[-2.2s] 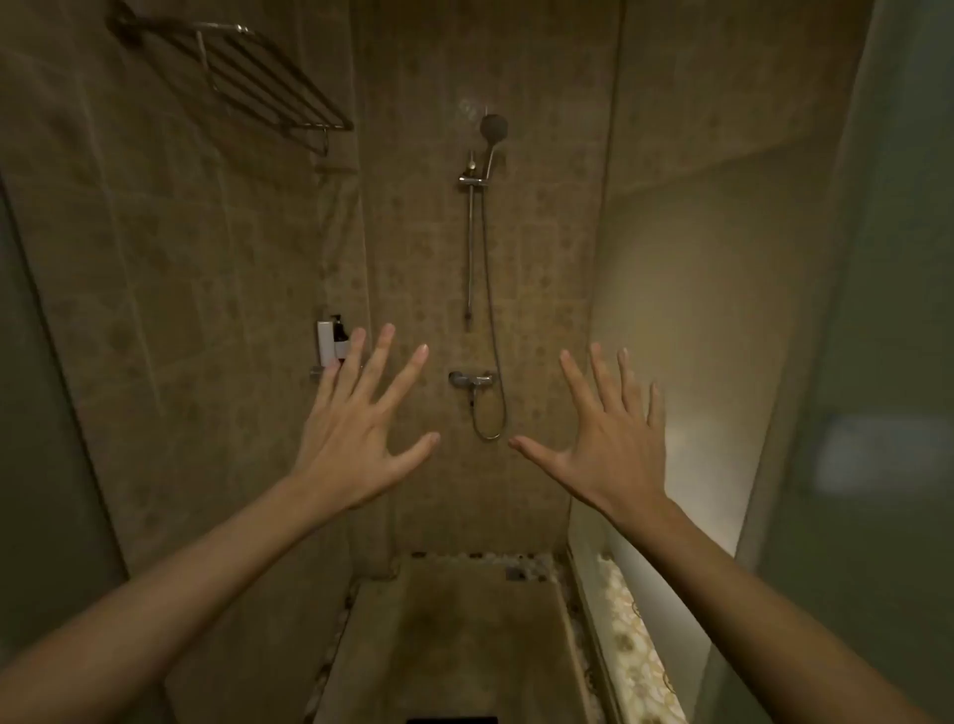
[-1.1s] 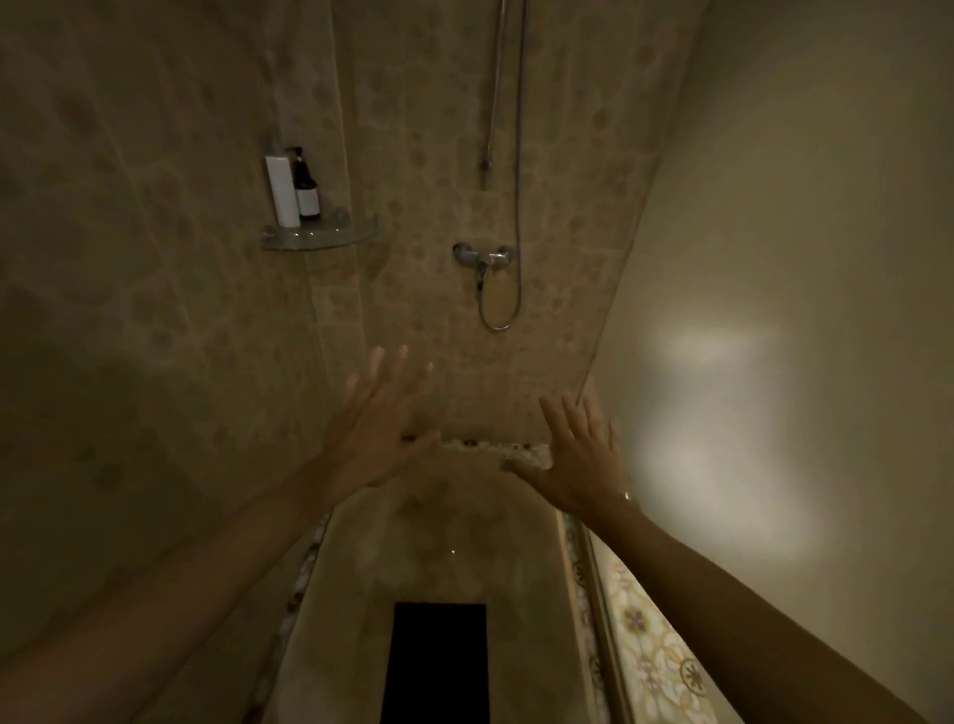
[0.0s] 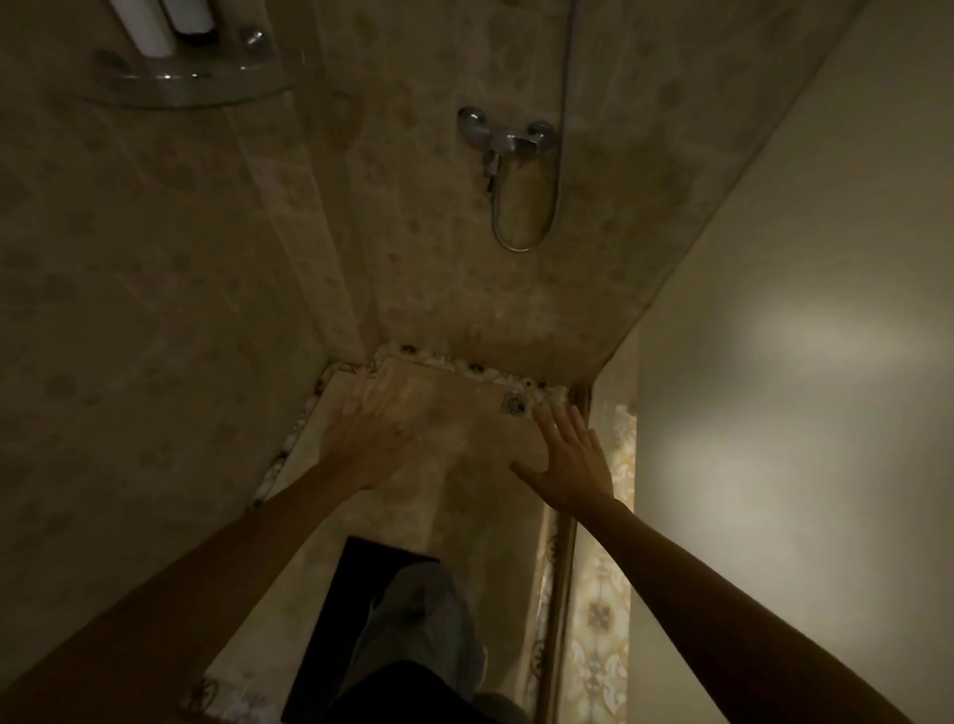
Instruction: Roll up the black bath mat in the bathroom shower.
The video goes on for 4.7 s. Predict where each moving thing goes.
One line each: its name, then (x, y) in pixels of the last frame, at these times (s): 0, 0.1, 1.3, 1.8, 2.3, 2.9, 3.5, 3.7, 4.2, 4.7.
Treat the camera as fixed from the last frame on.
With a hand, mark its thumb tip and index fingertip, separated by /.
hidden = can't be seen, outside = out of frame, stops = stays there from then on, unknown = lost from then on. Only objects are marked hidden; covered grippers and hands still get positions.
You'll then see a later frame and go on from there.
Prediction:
black rubber bath mat: (343, 627) (343, 627) (343, 627) (343, 627) (343, 627) (367, 640) stops
left hand: (424, 430)/(406, 372) (423, 417)/(399, 366) (199, 534)/(132, 583) (341, 575)/(331, 639) (395, 567)/(391, 609) (412, 557)/(389, 586) (405, 579)/(381, 594) stops
right hand: (511, 459)/(539, 403) (505, 443)/(525, 387) (214, 452)/(148, 462) (273, 532)/(241, 574) (360, 552)/(344, 594) (383, 545)/(385, 577) (369, 573)/(374, 589) (364, 578)/(365, 588) (372, 564)/(371, 582) (368, 563)/(368, 583)

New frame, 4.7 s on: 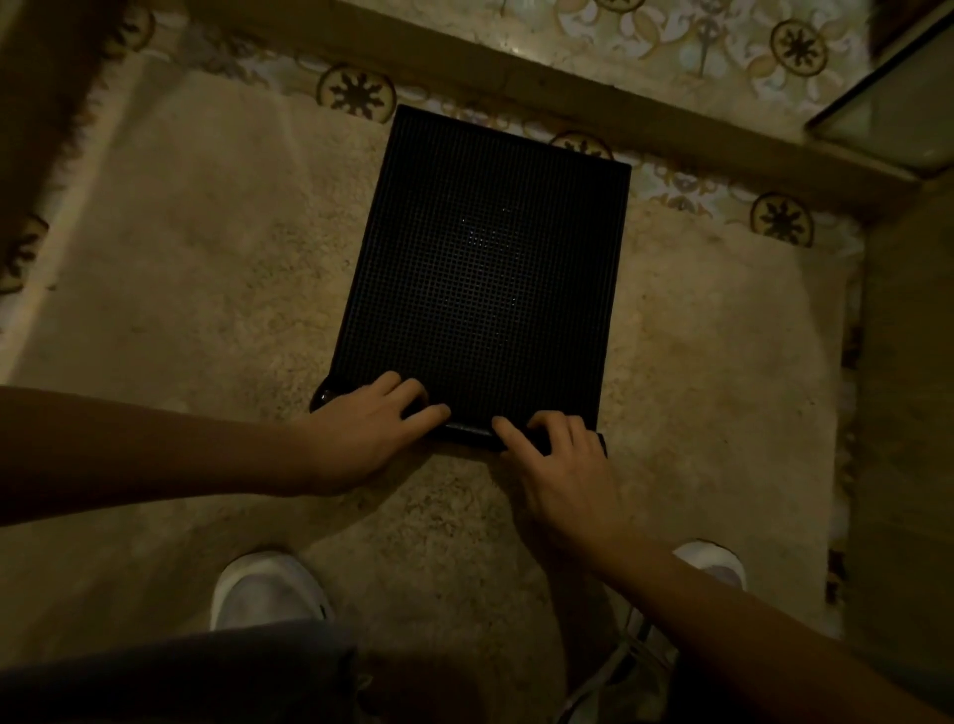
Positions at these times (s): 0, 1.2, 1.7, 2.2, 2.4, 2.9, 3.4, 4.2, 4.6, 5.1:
black rubber bath mat: (484, 284) (489, 275) (492, 269) (491, 259) (492, 252) (495, 250) (499, 239) (494, 263) (488, 273) (486, 277)
left hand: (396, 433)/(453, 392) (407, 401)/(434, 362) (432, 373)/(452, 346) (450, 381)/(447, 335) (462, 344)/(464, 308) (477, 311)/(479, 264) (451, 313)/(482, 271) (471, 332)/(489, 280) (467, 341)/(501, 277) (454, 350)/(468, 288)
right hand: (517, 465)/(507, 415) (521, 396)/(513, 370) (507, 412)/(527, 374) (510, 382)/(522, 353) (523, 350)/(519, 313) (492, 340)/(522, 300) (507, 331)/(519, 287) (523, 312)/(526, 280) (519, 317)/(523, 292) (517, 355)/(518, 294)

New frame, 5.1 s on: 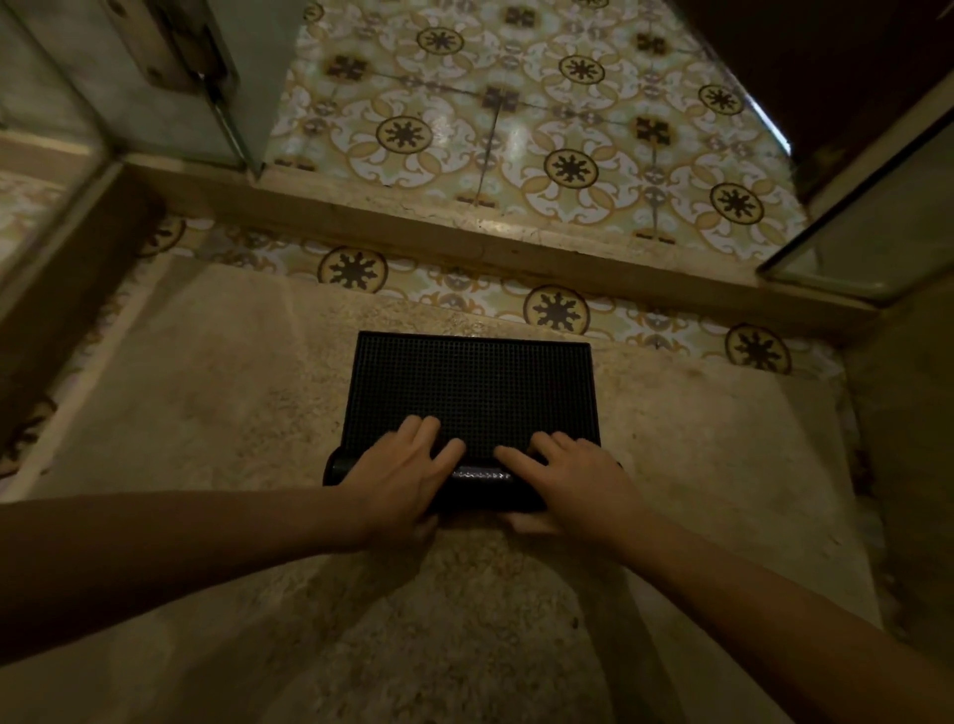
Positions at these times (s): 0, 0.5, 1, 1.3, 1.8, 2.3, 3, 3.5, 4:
black rubber bath mat: (474, 427) (476, 422) (477, 413) (476, 409) (477, 392) (481, 367) (479, 338) (483, 341) (540, 135)
left hand: (444, 511)/(455, 445) (461, 499)/(456, 438) (424, 476)/(470, 421) (435, 480)/(459, 402) (451, 415)/(457, 370) (454, 401)/(453, 335) (452, 376)/(453, 302) (436, 359)/(456, 298) (391, 177)/(438, 42)
right hand: (509, 512)/(506, 446) (501, 500)/(516, 440) (499, 481)/(520, 424) (499, 459)/(524, 409) (501, 433)/(524, 383) (502, 388)/(524, 348) (492, 382)/(513, 324) (509, 378)/(521, 333) (651, 219)/(641, 122)

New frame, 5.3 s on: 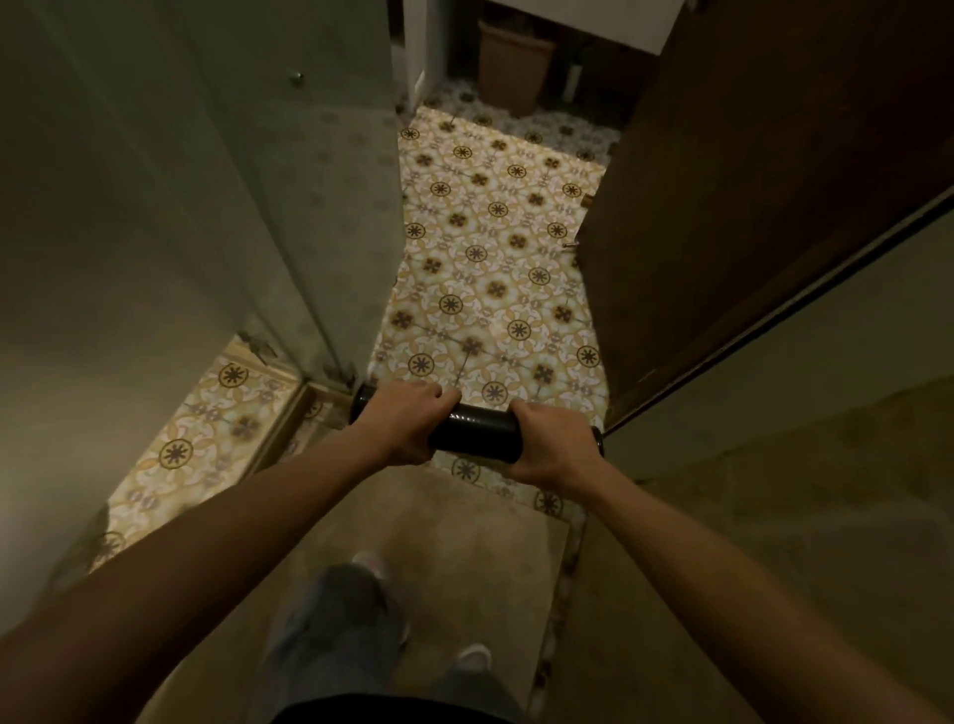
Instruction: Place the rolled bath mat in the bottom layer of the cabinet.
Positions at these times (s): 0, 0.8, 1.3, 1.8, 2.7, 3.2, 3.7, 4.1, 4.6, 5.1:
black rubber bath mat: (479, 430) (503, 190) (533, 106) (507, 58) outside outside outside outside (343, 16) (352, 27)
left hand: (428, 441)/(445, 404) (472, 195)/(481, 172) (512, 112)/(514, 95) (489, 64)/(488, 53) outside outside outside outside (325, 16)/(329, 7) (337, 31)/(341, 18)
right hand: (495, 465)/(511, 425) (522, 212)/(530, 189) (552, 120)/(553, 104) (524, 66)/(520, 53) outside outside outside outside (353, 24)/(358, 19) (360, 37)/(366, 26)

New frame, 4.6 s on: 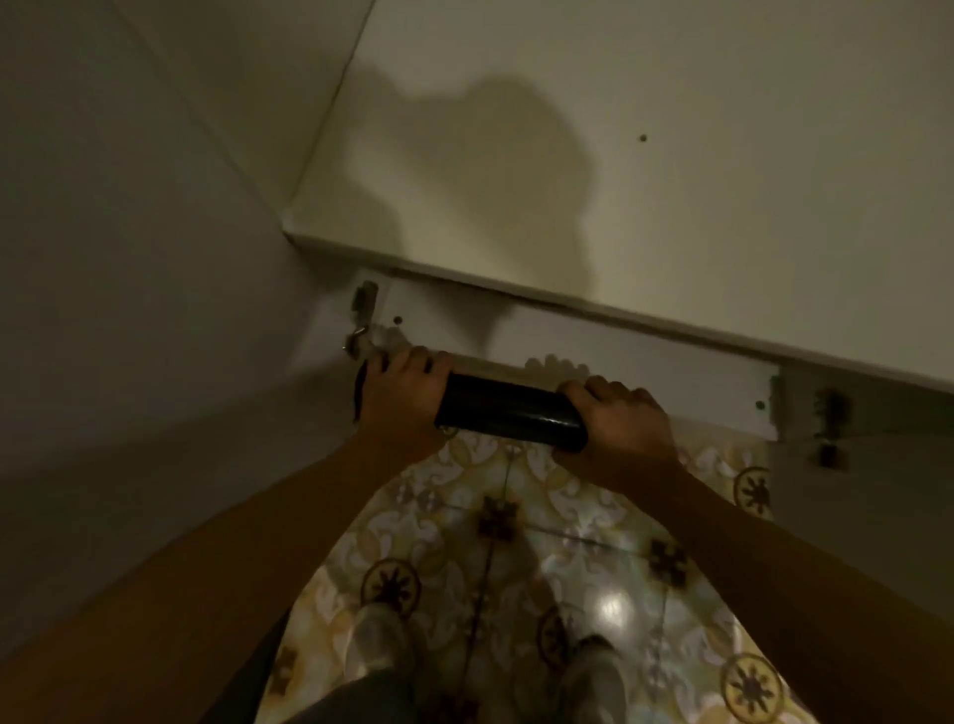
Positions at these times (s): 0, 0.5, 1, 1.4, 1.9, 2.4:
black rubber bath mat: (505, 411) (490, 327) (490, 316) (482, 324) stops
left hand: (437, 431)/(438, 373) (438, 341)/(445, 290) (429, 331)/(443, 282) (420, 331)/(443, 274) (406, 328)/(431, 286) (421, 335)/(447, 275)
right hand: (564, 455)/(567, 403) (526, 363)/(541, 321) (536, 347)/(546, 291) (521, 359)/(529, 291) (537, 351)/(536, 294) (535, 365)/(541, 293)

